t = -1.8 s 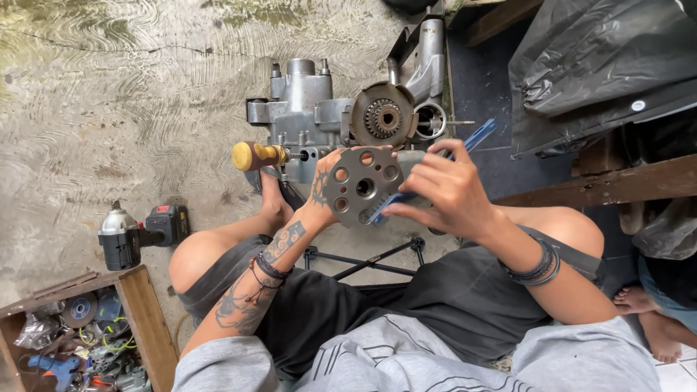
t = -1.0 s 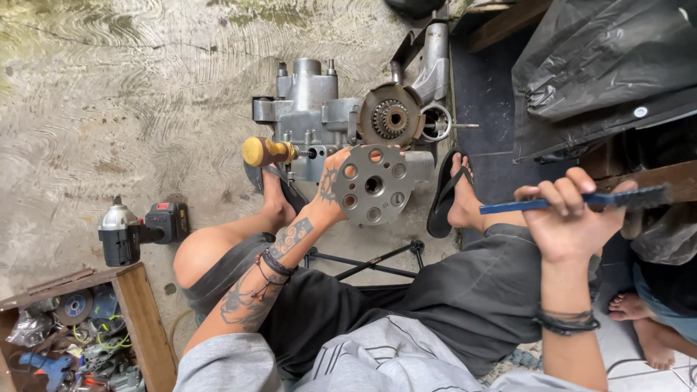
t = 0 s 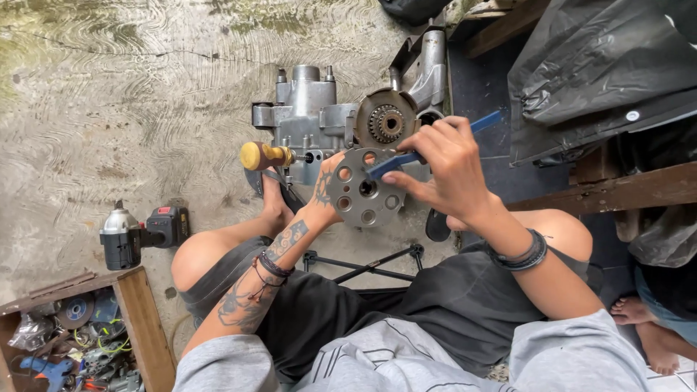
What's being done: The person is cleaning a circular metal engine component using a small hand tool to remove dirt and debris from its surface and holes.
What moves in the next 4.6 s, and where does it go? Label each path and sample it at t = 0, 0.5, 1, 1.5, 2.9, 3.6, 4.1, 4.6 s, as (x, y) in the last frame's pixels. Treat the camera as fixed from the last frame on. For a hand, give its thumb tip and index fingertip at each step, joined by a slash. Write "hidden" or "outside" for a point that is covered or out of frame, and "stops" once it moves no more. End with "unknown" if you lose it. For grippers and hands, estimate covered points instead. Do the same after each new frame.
blue wire brush: (435, 146) (440, 142) (436, 176) (425, 199) (405, 201) (406, 193) (428, 156) (420, 157)
left hand: (378, 172)/(365, 179) (379, 171)/(367, 176) (385, 175)/(374, 176) (390, 172)/(384, 173) (392, 164)/(380, 172) (395, 175)/(386, 165) (393, 178)/(379, 175) (382, 178)/(375, 176)
right hand: (381, 174)/(401, 153) (386, 164)/(408, 144) (385, 207)/(409, 191) (375, 234)/(400, 218) (355, 238)/(382, 222) (357, 227)/(383, 210) (376, 177)/(402, 164) (390, 161)/(391, 151)

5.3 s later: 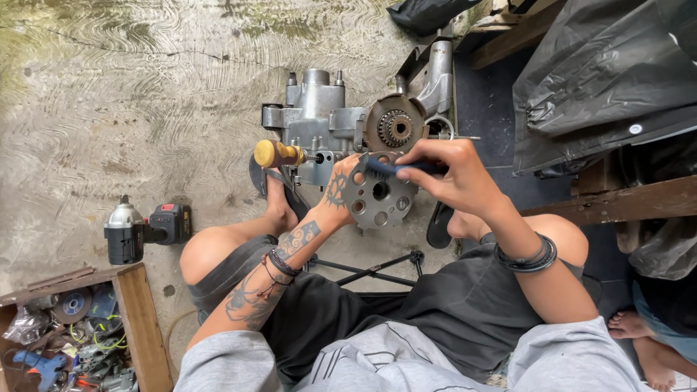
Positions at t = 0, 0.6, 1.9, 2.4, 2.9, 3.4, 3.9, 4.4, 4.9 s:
blue wire brush: (429, 171) (430, 173) (431, 172) (431, 179) (440, 150) (459, 140) (430, 164) (461, 137) (439, 152)
left hand: (394, 168)/(382, 182) (396, 175)/(384, 183) (394, 179)/(386, 175) (400, 176)/(389, 173) (401, 174)/(390, 174) (399, 177)/(390, 178) (391, 179)/(380, 181) (394, 178)/(381, 180) (402, 182)/(386, 180)
right hand: (399, 172)/(400, 165) (398, 177)/(400, 168) (402, 177)/(405, 169) (402, 187)/(404, 180) (409, 163)/(410, 153) (402, 170)/(425, 152) (385, 203)/(406, 181) (406, 170)/(432, 151) (390, 189)/(413, 168)

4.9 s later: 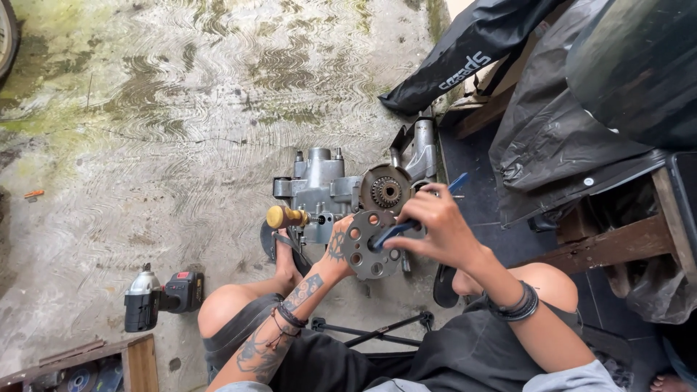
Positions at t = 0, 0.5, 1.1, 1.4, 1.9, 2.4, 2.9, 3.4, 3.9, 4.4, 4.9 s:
blue wire brush: (419, 211) (435, 203) (422, 216) (424, 215) (429, 209) (435, 205) (414, 229) (437, 206) (435, 212) (412, 231) (431, 212)
right hand: (381, 245)/(399, 226) (393, 234)/(411, 217) (387, 251)/(403, 231) (387, 250)/(403, 230) (391, 244)/(409, 226) (398, 242)/(415, 223) (384, 271)/(398, 249) (397, 244)/(417, 223) (395, 253)/(415, 232) (381, 275)/(398, 251) (392, 250)/(412, 229)

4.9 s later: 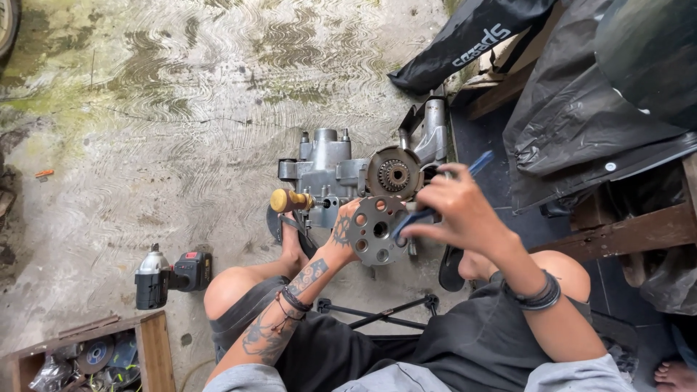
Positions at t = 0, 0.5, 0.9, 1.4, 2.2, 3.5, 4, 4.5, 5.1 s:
blue wire brush: (441, 196) (454, 187) (450, 185) (440, 198) (430, 209) (418, 222) (447, 195) (447, 199) (444, 201)
right hand: (399, 235)/(420, 214) (411, 222)/(432, 204) (409, 220)/(430, 201) (399, 237)/(421, 215) (390, 245)/(411, 226) (382, 266)/(398, 242) (402, 232)/(420, 212) (401, 233)/(420, 215) (400, 239)/(420, 218)

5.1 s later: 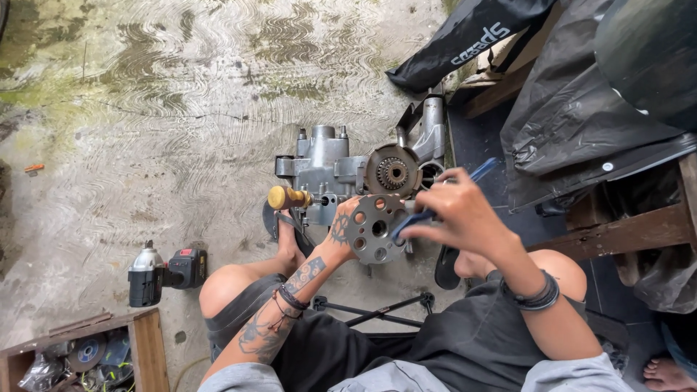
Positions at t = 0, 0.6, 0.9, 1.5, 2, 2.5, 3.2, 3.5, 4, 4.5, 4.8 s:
blue wire brush: (442, 199) (431, 210) (447, 190) (436, 203) (430, 204) (408, 224) (415, 218) (413, 219) (418, 205) (423, 207) (427, 206)
right hand: (398, 237)/(417, 216) (390, 252)/(409, 230) (404, 226)/(425, 206) (395, 245)/(413, 224) (389, 243)/(410, 224) (372, 265)/(392, 243) (374, 242)/(393, 228) (375, 235)/(393, 225) (389, 205)/(391, 186) (389, 206)/(383, 203) (389, 210)/(385, 209)

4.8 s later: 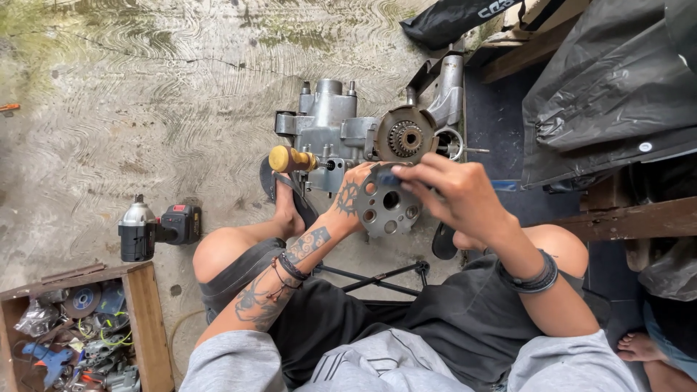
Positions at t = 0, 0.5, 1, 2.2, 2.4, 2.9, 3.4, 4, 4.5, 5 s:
blue wire brush: (449, 180) (432, 199) (437, 197) (474, 146) (447, 166) (460, 163) (453, 156) (452, 158) (466, 160) (465, 161)
left hand: (409, 196)/(401, 180) (408, 197)/(400, 177) (409, 201)/(402, 179) (394, 192)/(404, 168) (405, 195)/(408, 166) (406, 198)/(410, 168) (397, 196)/(407, 169) (400, 199)/(404, 168) (397, 193)/(411, 166) (391, 182)/(384, 189)
right hand: (406, 180)/(401, 179) (390, 203)/(383, 204) (396, 200)/(389, 200) (410, 178)/(428, 161) (397, 217)/(408, 190) (414, 202)/(430, 179) (406, 196)/(421, 172) (397, 207)/(421, 179) (414, 190)/(435, 172) (407, 181)/(429, 167)

